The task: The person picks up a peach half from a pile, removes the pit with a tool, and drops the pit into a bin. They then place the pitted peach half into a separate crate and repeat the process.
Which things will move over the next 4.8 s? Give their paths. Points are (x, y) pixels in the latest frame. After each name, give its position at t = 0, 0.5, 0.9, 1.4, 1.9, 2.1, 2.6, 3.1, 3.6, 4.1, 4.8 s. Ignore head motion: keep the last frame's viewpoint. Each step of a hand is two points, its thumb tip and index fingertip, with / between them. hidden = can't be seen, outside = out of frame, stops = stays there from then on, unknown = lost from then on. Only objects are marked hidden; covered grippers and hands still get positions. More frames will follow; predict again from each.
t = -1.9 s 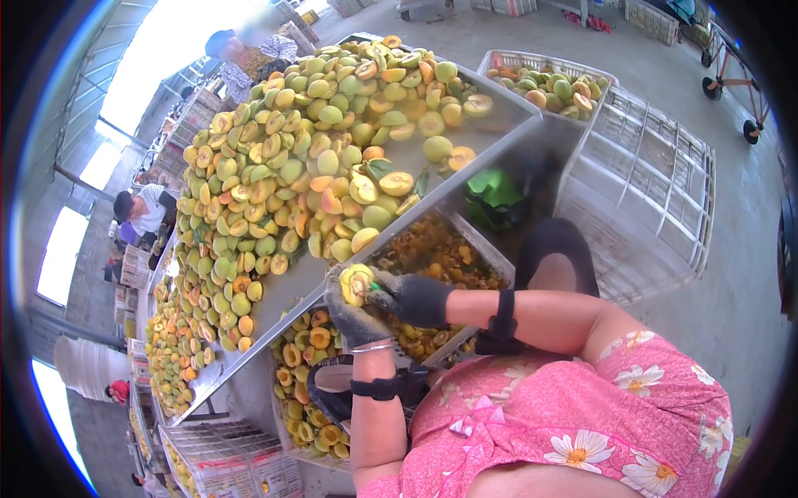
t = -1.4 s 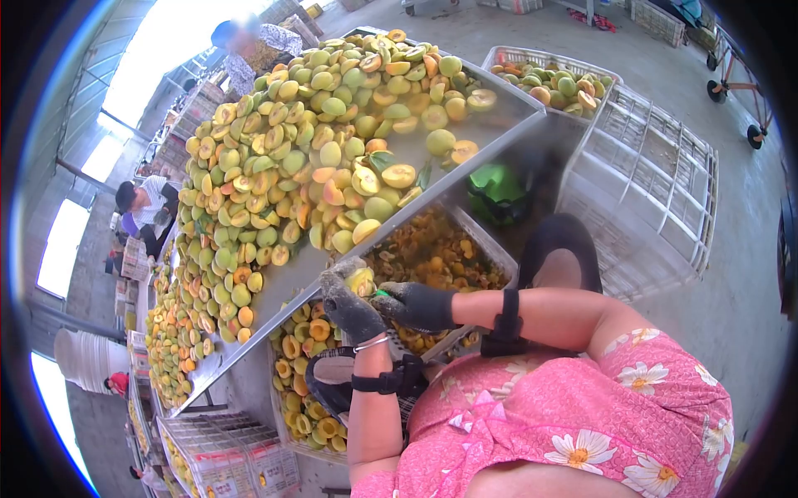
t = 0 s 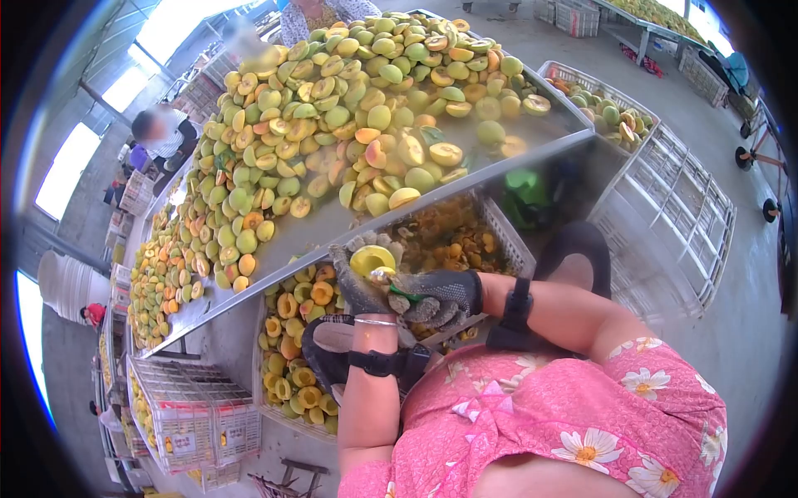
green-handled pitting tool: (394, 289) (401, 263) (436, 261) (432, 279) (428, 296) (426, 295) (413, 258) (403, 245) (399, 270) (403, 290) (413, 297)
yellow-green peach half: (372, 263) (385, 275) (300, 314) hidden hidden hidden hidden hidden hidden hidden hidden
yellow-green peach half: hidden hidden hidden hidden hidden hidden (335, 191) (381, 239) (384, 256) (389, 266) hidden
left hand: (337, 245)/(364, 242) (358, 257)/(375, 250) (272, 304)/(281, 297) (263, 398)/(262, 404) (253, 312)/(237, 303) (319, 229)/(306, 210) (319, 182)/(330, 180) (350, 229)/(376, 216) (345, 238)/(381, 235) (359, 238)/(383, 237) (244, 373)/(236, 373)
right hand: (401, 277)/(393, 299) (412, 275)/(410, 263) (440, 270)/(442, 260) (436, 302)/(445, 290) (431, 308)/(436, 297) (427, 308)/(430, 296) (419, 267)/(420, 260) (406, 255)/(405, 244) (398, 281)/(396, 272) (400, 274)/(397, 301) (425, 311)/(435, 313)

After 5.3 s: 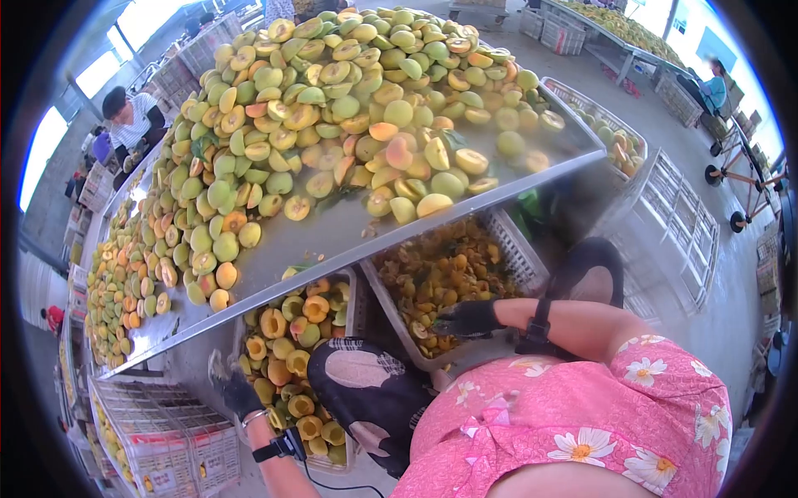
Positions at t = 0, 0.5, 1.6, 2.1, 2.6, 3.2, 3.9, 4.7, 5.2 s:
green-handled pitting tool: (440, 317) (447, 316) (464, 277) (460, 300) (442, 311) (434, 349) (457, 334) (474, 321) (492, 285)
yellow-green peach half: hidden hidden (444, 274) (444, 289) (430, 302) (327, 329) hidden hidden hidden
left hand: (238, 363)/(218, 356) (385, 198)/(361, 191) (428, 260)/(436, 251) (411, 265)/(438, 262) (385, 279)/(422, 273) (265, 320)/(304, 311) (280, 355)/(253, 350) (391, 213)/(384, 181) (389, 208)/(379, 196)
right hand: (438, 331)/(438, 323) (454, 328)/(446, 320) (468, 289)/(456, 264) (466, 320)/(453, 316) (449, 320)/(449, 337) (445, 346)/(439, 362) (462, 325)/(461, 305) (480, 335)/(473, 323) (495, 301)/(488, 284)

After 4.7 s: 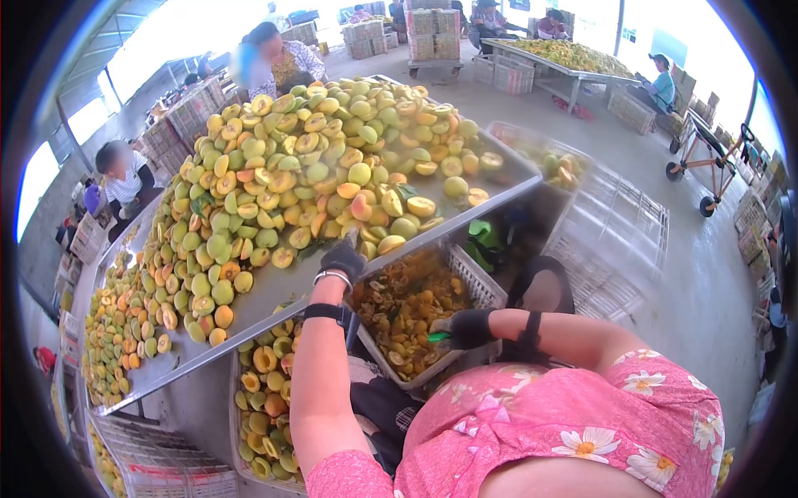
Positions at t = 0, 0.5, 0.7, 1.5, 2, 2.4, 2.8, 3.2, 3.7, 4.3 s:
green-handled pitting tool: (436, 336) (440, 298) (426, 287) (411, 296) (407, 310) (413, 317) (419, 324) (423, 322) (432, 312) (446, 275)
yellow-orange peach half: (368, 249) (353, 250) (376, 263) (393, 289) (394, 296) (407, 302) (271, 346) hidden hidden hidden
large yellow peach half: (390, 244) (390, 244) (390, 244) (390, 244) (390, 244) (390, 244) (390, 244) (390, 244) (390, 244) (372, 233)
left hand: (357, 253)/(350, 229) (354, 249)/(346, 241) (364, 257)/(368, 245) (367, 279)/(384, 272) (357, 285)/(389, 281) (378, 278)/(397, 278) (247, 326)/(269, 326) (313, 411)/(297, 396) (361, 257)/(354, 234) (365, 231)/(365, 218)
right hand: (443, 347)/(436, 338) (444, 309)/(437, 298) (431, 300)/(431, 291) (416, 308)/(416, 293) (411, 322)/(406, 312) (418, 319)/(408, 335) (429, 322)/(413, 338) (429, 322)/(433, 337) (436, 314)/(443, 329) (449, 285)/(442, 292)

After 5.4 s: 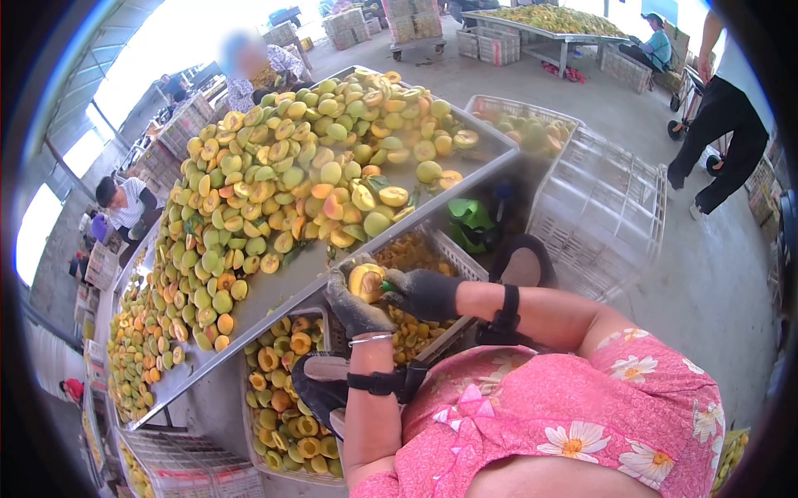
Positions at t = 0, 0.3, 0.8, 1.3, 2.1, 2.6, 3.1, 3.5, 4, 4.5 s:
green-handled pitting tool: (384, 286) (384, 296) (380, 318) (400, 308) (394, 316) (403, 298) (384, 280) (373, 268) (375, 285) (376, 308)
large yellow peach half: (365, 281) (366, 286) (299, 289) (283, 359) hidden hidden hidden hidden hidden hidden
yellow-orange peach half: hidden hidden hidden hidden hidden hidden (311, 254) (353, 266) (359, 277) (371, 288)
left hand: (338, 270)/(353, 262) (331, 273)/(353, 268) (261, 269)/(288, 266) (287, 355)/(275, 349) (305, 344)/(307, 327) (323, 231)/(321, 213) (296, 249)/(308, 238) (339, 256)/(348, 246) (330, 268)/(355, 262) (345, 270)/(356, 267)
right hand: (385, 299)/(384, 283) (383, 311)/(383, 303) (388, 309)/(389, 331) (404, 306)/(410, 321) (400, 317)/(410, 328) (406, 303)/(414, 314) (389, 290)/(386, 283) (377, 279)/(379, 266) (376, 297)/(374, 286) (383, 309)/(386, 329)

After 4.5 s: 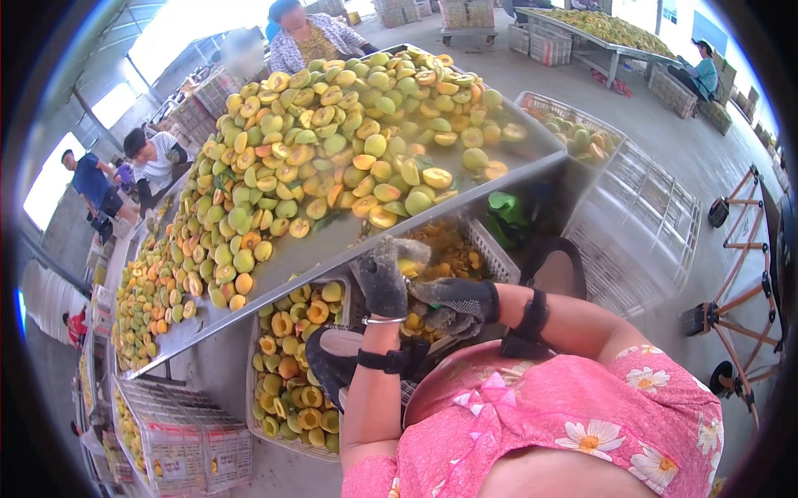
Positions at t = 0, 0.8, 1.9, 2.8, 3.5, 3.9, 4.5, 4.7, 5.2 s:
green-handled pitting tool: (413, 288) (423, 313) (414, 272) (393, 274) (393, 288) (400, 291) (427, 300) (435, 294) (423, 288)
yellow peach half: hidden hidden (293, 238) (378, 269) (380, 279) (391, 280) hidden hidden hidden
left hand: (384, 244)/(394, 243) (305, 367)/(289, 358) (293, 234)/(292, 224) (354, 258)/(370, 255) (342, 258)/(374, 260) (365, 253)/(392, 263) (254, 359)/(248, 354) (284, 371)/(264, 368) (306, 203)/(295, 201)
right hand: (419, 290)/(419, 311) (424, 304)/(434, 321) (412, 277)/(412, 285) (390, 289)/(385, 267) (393, 294)/(394, 309) (401, 293)/(403, 316) (430, 307)/(439, 315) (437, 301)/(442, 305) (438, 308)/(432, 306)

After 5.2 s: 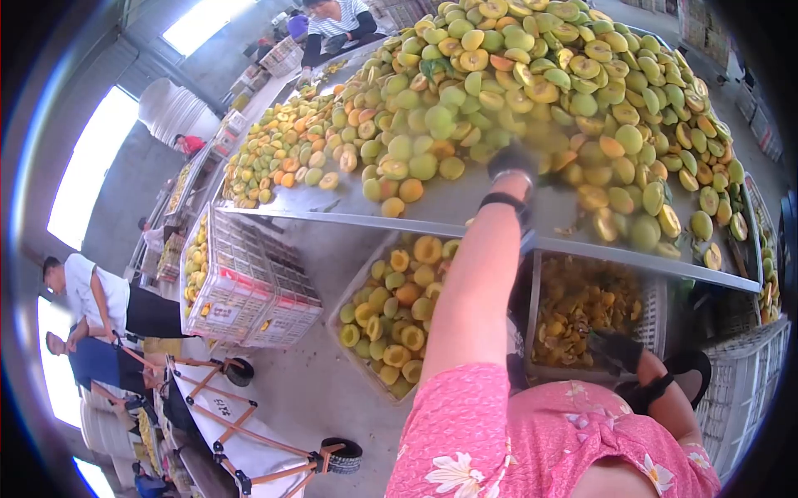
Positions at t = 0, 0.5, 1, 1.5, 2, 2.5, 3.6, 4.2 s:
green-handled pitting tool: (597, 328) (596, 320) (594, 309) (594, 324) (590, 353) (568, 360) (582, 344) hidden
pale yellow peach half: hidden (525, 159) (565, 279) (586, 310) (598, 340) (450, 291) hidden hidden
left hand: (534, 152)/(517, 139) (529, 161)/(520, 154) (549, 260)/(563, 248) (569, 285)/(592, 282) (599, 312)/(607, 319) (419, 259)/(451, 262) (382, 339)/(358, 328) (368, 364)/(358, 367)
right hand: (592, 351)/(586, 341) (601, 332)/(592, 328) (592, 328)/(593, 307) (590, 341)/(598, 326) (583, 370)/(576, 360) (575, 370)/(562, 373) (585, 322)/(585, 300) (565, 251)/(558, 230)

